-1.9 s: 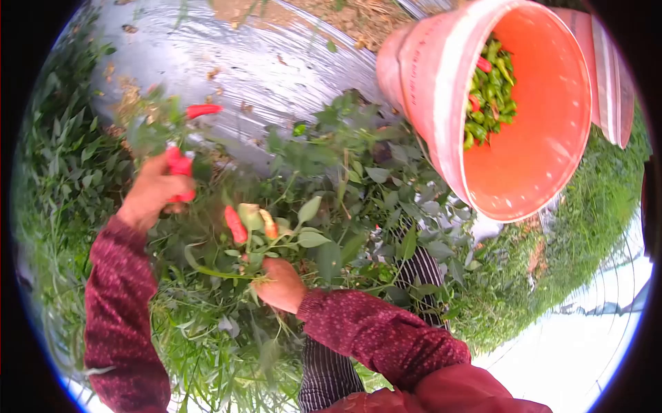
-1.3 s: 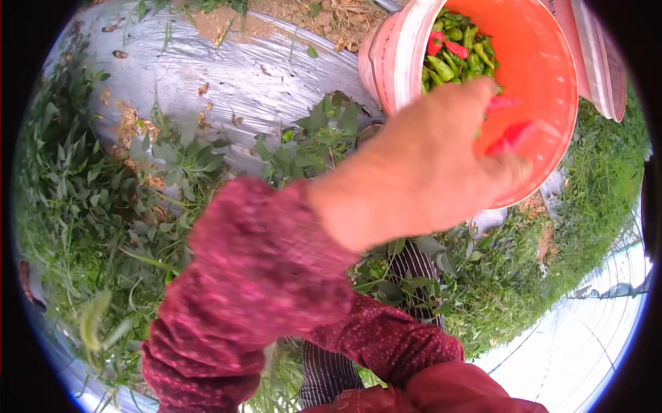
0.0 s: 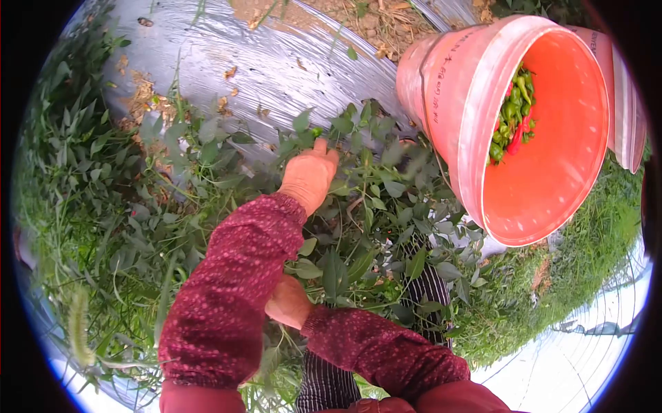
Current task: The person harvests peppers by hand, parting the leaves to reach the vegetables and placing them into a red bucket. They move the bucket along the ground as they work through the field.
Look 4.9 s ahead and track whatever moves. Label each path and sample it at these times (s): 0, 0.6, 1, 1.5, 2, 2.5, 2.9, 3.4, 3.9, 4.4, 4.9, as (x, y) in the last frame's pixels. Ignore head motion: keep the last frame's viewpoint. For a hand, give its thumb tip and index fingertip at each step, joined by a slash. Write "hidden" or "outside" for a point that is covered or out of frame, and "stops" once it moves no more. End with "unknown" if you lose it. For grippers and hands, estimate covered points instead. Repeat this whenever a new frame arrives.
leafy branch with red and yellowish peppers: (300, 268) (273, 258) (243, 251) (263, 243) (272, 255) (272, 255) (272, 255) (272, 255) (272, 255) (272, 255) hidden
pepper plant with red, orange and green peppers: (197, 165) (197, 165) (197, 165) (226, 149) (213, 211) (270, 229) (302, 264) (314, 280) (307, 277) (321, 271) (313, 276)
handful of red and green peppers: hidden hidden hidden hidden (202, 161) (237, 220) (285, 265) (364, 326) (329, 311) (294, 295) (262, 278)
left hand: (328, 173)/(328, 158) (303, 172)/(288, 160) (177, 173)/(179, 167) (232, 164)/(237, 145) (230, 224)/(233, 204) (250, 235)/(251, 224) (271, 251)/(272, 233) (271, 250)/(273, 241) (283, 242)/(282, 234) (286, 240)/(287, 231) (290, 235)/(289, 223)
right hand: (254, 297)/(253, 287) (265, 289)/(258, 274) (268, 287)/(263, 270) (281, 285)/(272, 270) (287, 260)/(293, 247) (263, 227)/(233, 202) (330, 301)/(327, 287) (350, 338)/(335, 319) (306, 298)/(320, 280) (346, 341)/(347, 329) (242, 250)/(233, 234)

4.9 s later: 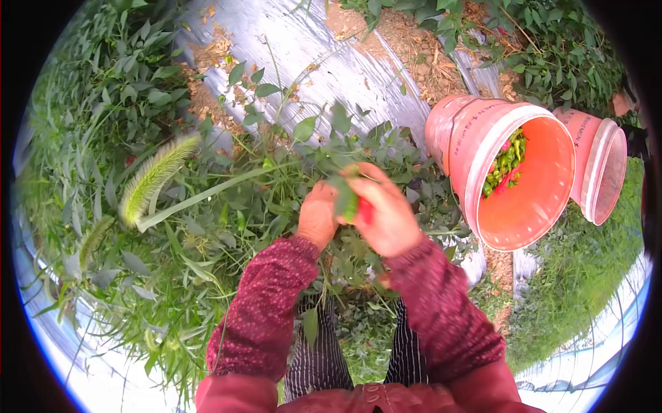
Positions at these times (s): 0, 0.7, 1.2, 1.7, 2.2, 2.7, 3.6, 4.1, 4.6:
pepper plant with red, orange and green peppers: (336, 248) (305, 227) (305, 227) (305, 227) (305, 227) (305, 227) (305, 227) hidden hidden
handful of red and green peppers: (357, 209) (330, 196) (332, 196) (334, 197) (331, 203) (334, 193) (441, 200) (539, 176) (547, 182)
handful of green peppers: hidden hidden hidden hidden hidden hidden (415, 165) (537, 194) (531, 196)
small leafy sprig: (339, 178) (352, 171) (361, 167) (373, 96) stops
left hand: (338, 204)/(340, 195) (320, 184)/(311, 180) (345, 185)/(344, 167) (253, 170)/(265, 160) (280, 184)/(279, 172) (315, 205)/(301, 196) (422, 143)/(431, 157) (565, 160)/(560, 173) (546, 196)/(532, 184)
right hand: (353, 185)/(343, 175) (312, 197)/(313, 190) (323, 192)/(321, 187) (321, 197)/(320, 191) (327, 191)/(324, 181) (326, 192)/(322, 179) (466, 183)/(453, 156) (556, 207)/(548, 181) (530, 209)/(532, 197)

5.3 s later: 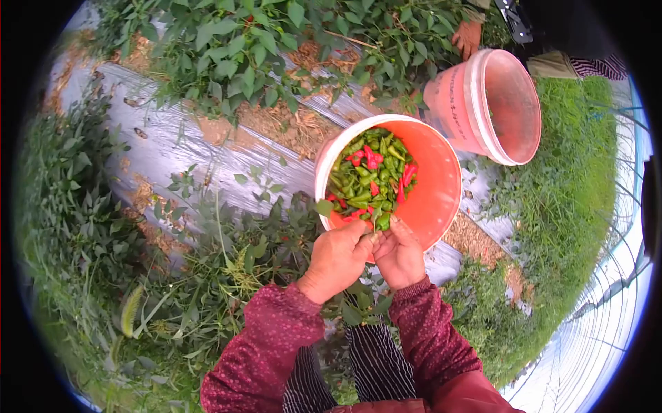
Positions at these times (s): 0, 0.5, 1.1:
red bucket of peppers: (388, 186) (388, 186) (318, 151)
handful of green peppers: (381, 219) (356, 192) hidden
left hand: (373, 240)/(362, 241) (326, 225)/(301, 203) (227, 216)/(228, 202)
right hand: (397, 219)/(392, 216) (448, 212)/(460, 197) (393, 192)/(388, 170)

